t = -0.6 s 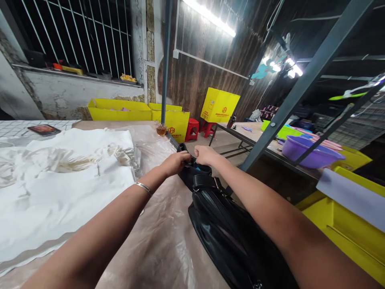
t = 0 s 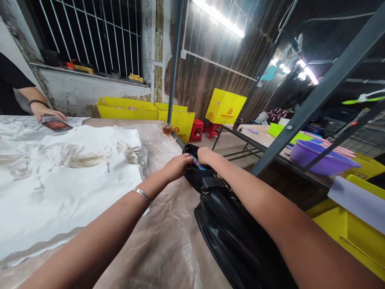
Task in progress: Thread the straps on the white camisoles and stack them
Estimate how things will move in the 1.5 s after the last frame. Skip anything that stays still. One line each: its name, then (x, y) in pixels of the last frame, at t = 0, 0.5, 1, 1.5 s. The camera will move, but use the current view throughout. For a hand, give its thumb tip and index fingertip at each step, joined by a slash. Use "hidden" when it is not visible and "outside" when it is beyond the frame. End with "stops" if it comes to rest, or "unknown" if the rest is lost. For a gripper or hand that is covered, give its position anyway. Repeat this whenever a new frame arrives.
small black pouch: (197, 172) (198, 172) (199, 170) (202, 162)
left hand: (185, 166)/(189, 169) (185, 166)/(191, 168) (184, 165)/(191, 165) (175, 145)/(198, 154)
right hand: (199, 160)/(197, 158) (195, 162)/(192, 157) (198, 158)/(199, 153) (219, 149)/(213, 150)

